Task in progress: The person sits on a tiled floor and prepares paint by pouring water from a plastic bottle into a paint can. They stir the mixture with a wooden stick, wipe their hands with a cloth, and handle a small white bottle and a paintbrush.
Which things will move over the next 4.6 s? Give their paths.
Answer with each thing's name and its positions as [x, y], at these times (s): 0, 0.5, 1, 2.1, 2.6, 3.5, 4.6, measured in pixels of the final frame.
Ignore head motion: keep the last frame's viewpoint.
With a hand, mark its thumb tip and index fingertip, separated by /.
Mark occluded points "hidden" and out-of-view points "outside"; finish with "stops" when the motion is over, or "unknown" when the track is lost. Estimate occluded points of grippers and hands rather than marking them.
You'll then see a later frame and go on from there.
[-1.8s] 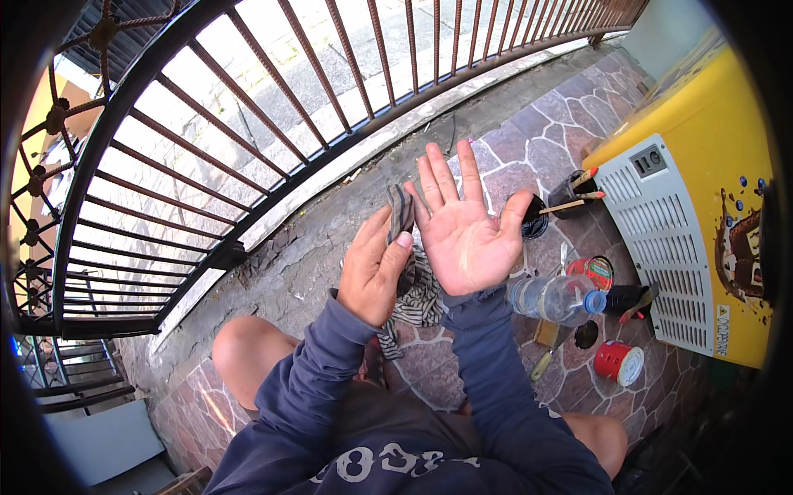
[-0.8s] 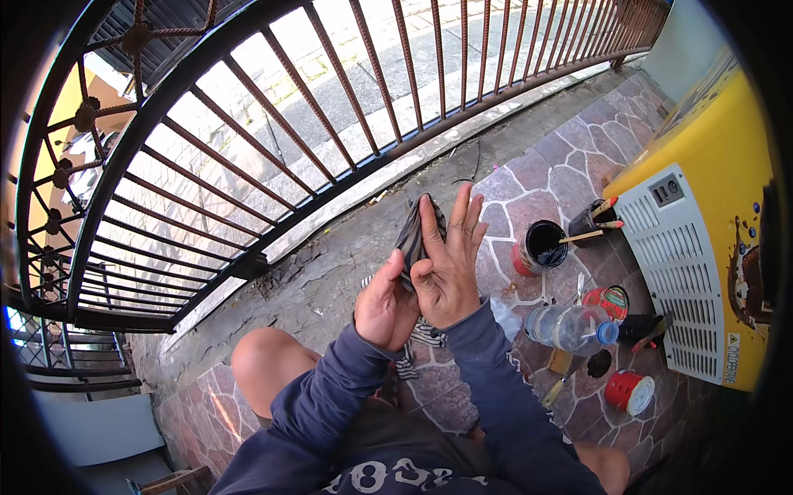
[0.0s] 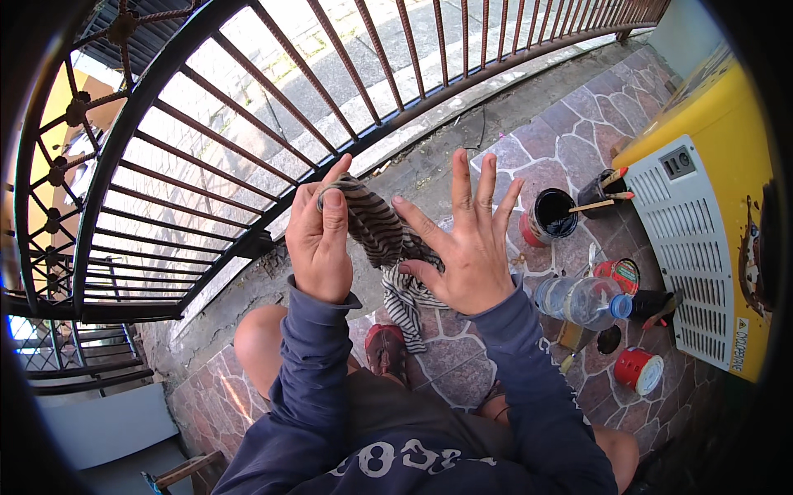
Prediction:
striped cloth rag: [385, 243] [378, 230] [353, 210] [396, 246] [417, 221] [398, 251] [424, 263]
small translucent white plastic bag: [510, 285] [510, 285] [510, 285] [510, 285] [510, 285] [477, 291] [623, 309]
left hand: [333, 186]/[346, 166] [296, 186]/[326, 163] [285, 192]/[314, 156] [450, 261]/[465, 233] [438, 242]/[443, 218] [459, 246]/[452, 218] [625, 337]/[640, 288]
right hand: [413, 259]/[397, 202] [418, 274]/[419, 254] [396, 287]/[381, 260] [437, 210]/[452, 201] [433, 204]/[435, 198] [491, 299]/[505, 286] [641, 302]/[652, 279]

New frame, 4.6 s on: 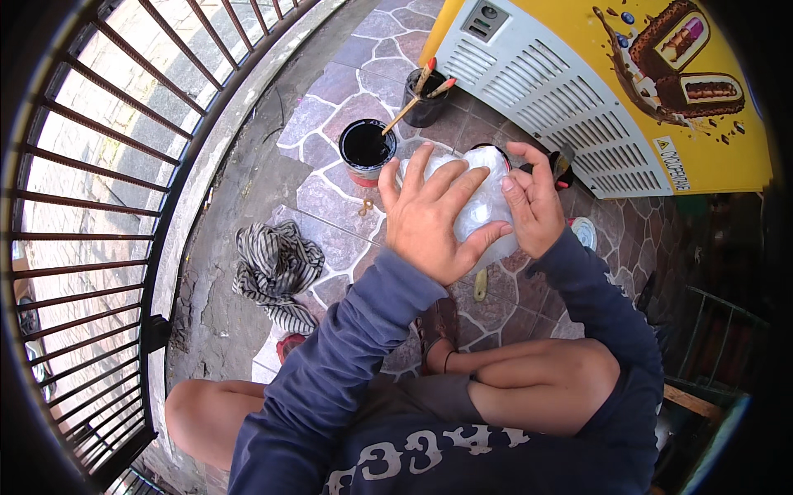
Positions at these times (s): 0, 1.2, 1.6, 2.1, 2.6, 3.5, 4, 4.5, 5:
clear plastic bottle with blue cap: [486, 220] [464, 211] [421, 216] [471, 211] [415, 219] [464, 214] stops
small translucent white plastic bag: [481, 204] [466, 218] [485, 209] [485, 209] [486, 199] [478, 229] stops
tan rubber band: [367, 207] [367, 207] [367, 207] hidden hidden [495, 175] [491, 175] [518, 171] [515, 162]
left hand: [502, 233]/[486, 171] [498, 221]/[480, 187] [489, 211]/[482, 193] [492, 211]/[478, 190] [497, 208]/[479, 173] [484, 195]/[478, 173] [473, 192]/[471, 190] [472, 200]/[468, 194] [478, 198]/[474, 192]
right hand: [506, 184]/[507, 152] [472, 231]/[479, 203] [455, 238]/[460, 238] [400, 214]/[405, 215] [463, 228]/[464, 232] [494, 162]/[487, 171] [496, 188]/[486, 166] [536, 153]/[527, 140] [554, 155]/[531, 117]

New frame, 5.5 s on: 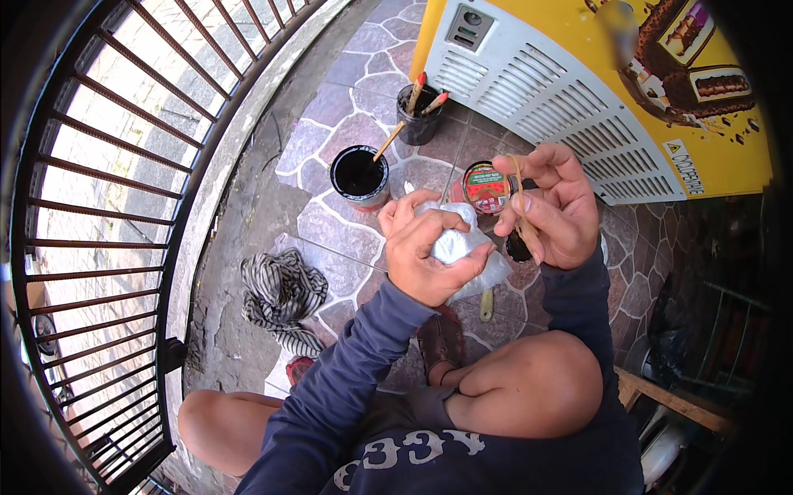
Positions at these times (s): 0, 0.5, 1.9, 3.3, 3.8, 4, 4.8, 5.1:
clear plastic bottle with blue cap: [451, 247] [448, 259] [449, 252] [452, 245] [447, 231] [447, 230] [447, 241] [459, 247]
small translucent white plastic bag: [461, 250] [450, 260] [462, 253] [452, 245] [451, 231] [450, 229] [451, 237] [461, 243]
tan rubber band: [519, 198] hidden [523, 259] [444, 233] [456, 245] [453, 264] [474, 247] [486, 244]
left hand: [476, 249]/[462, 230] [462, 258]/[454, 212] [468, 250]/[465, 237] [478, 259]/[426, 197] [462, 247]/[458, 212] [464, 239]/[457, 208] [466, 248]/[454, 220] [473, 253]/[463, 225]
right hand: [525, 196]/[525, 148] [449, 270]/[439, 239] [592, 277]/[588, 279] [445, 212]/[449, 209] [488, 272]/[495, 266] [482, 313]/[496, 305] [538, 240]/[513, 259] [521, 236]/[497, 209]

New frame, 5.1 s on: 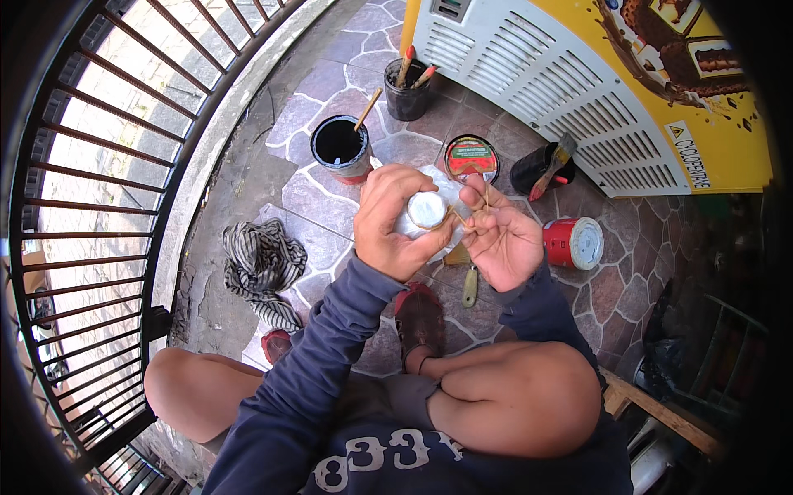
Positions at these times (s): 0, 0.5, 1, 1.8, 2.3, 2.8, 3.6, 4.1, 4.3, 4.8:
clear plastic bottle with blue cap: [426, 213] [454, 215] [427, 226] [453, 217] [421, 236] [392, 236] [382, 230] [378, 235] [380, 235] [393, 236]
small translucent white plastic bag: [429, 209] [451, 212] [482, 208] [442, 211] [422, 224] [405, 219] [392, 217] [386, 218] [393, 219] [402, 221]
tan rubber band: [463, 218] [491, 221] [475, 206] [432, 218] hidden hidden hidden [397, 208] [402, 211] [414, 220]
left hand: [443, 222]/[430, 188] [457, 229]/[447, 187] [489, 239]/[465, 182] [453, 239]/[433, 181] [427, 242]/[418, 193] [410, 241]/[400, 183] [400, 231]/[383, 177] [391, 236]/[381, 187] [400, 237]/[387, 186] [387, 234]/[393, 187]
right hand: [499, 208]/[473, 177] [484, 215]/[485, 175] [478, 228]/[479, 183] [437, 234]/[445, 185] [419, 249]/[422, 201] [408, 231]/[405, 201] [414, 226]/[403, 201] [411, 227]/[407, 202] [410, 238]/[406, 198] [402, 248]/[412, 198]

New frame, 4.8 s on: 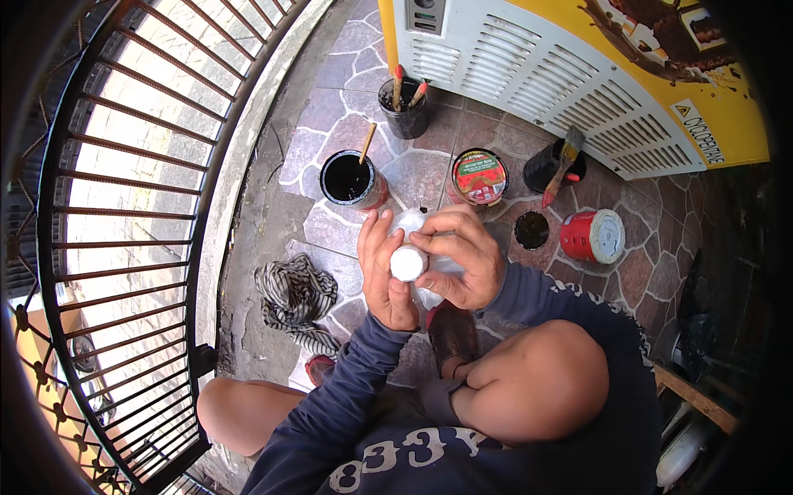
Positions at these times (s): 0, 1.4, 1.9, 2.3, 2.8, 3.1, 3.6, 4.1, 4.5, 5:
striped cloth rag: [296, 297] [296, 297] [331, 292] [379, 277] [381, 286] [384, 295] [344, 300] [375, 297] [372, 299] [384, 295]
clear plastic bottle with blue cap: [413, 262] [714, 219] [648, 204] [641, 202] stops
small translucent white plastic bag: [413, 261] hidden [689, 199] stops
wooden stirring stick: [367, 142] [367, 142] [367, 142] [367, 142] [367, 142] [367, 142] [367, 142] [367, 142] [329, 164] [318, 169]
left hand: [399, 278]/[401, 227] [274, 246]/[276, 261] [331, 300]/[312, 295] [379, 305]/[340, 283] [349, 308]/[352, 306] [349, 302]/[356, 306] [341, 300]/[345, 294] [348, 300]/[340, 305] [377, 294]/[374, 308] [391, 289]/[383, 300]

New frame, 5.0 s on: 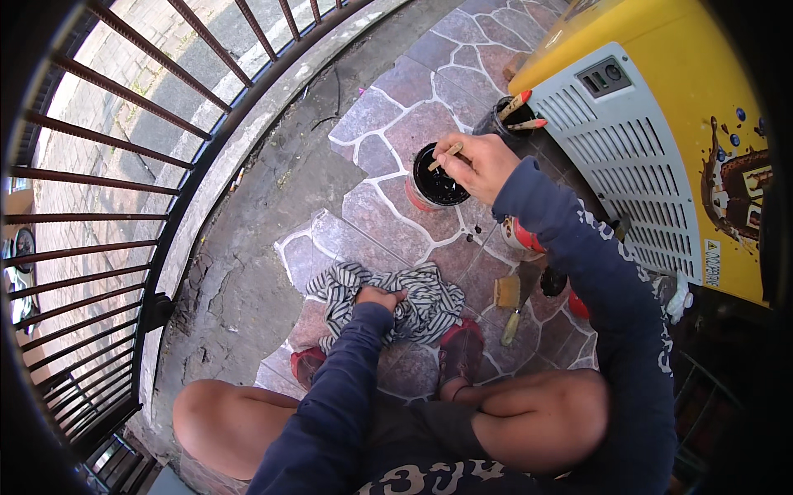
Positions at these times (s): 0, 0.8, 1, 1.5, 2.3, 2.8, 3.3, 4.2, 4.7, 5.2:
striped cloth rag: [390, 295] [390, 293] [390, 293] [383, 296] [334, 254] [315, 220] [316, 224] [298, 282] [288, 269] [286, 267]
wooden stirring stick: [445, 156] [462, 145] [444, 172] [467, 148] [459, 167] [468, 168] [473, 161] [451, 157] [445, 154] [452, 140]
left hand: [407, 293]/[388, 300] [406, 289]/[387, 295] [408, 290]/[388, 298] [410, 288]/[392, 295] [342, 157]/[335, 149] [417, 148]/[424, 134] [386, 177]/[395, 171] [379, 320]/[385, 304] [356, 277]/[358, 268] [348, 262]/[351, 258]
right hand: [449, 158]/[447, 154] [457, 153]/[456, 149] [452, 163]/[450, 161] [458, 155]/[460, 152] [465, 172]/[465, 166] [471, 182]/[471, 175] [478, 170]/[476, 168] [449, 154]/[448, 150] [440, 149]/[443, 144] [448, 137]/[449, 135]

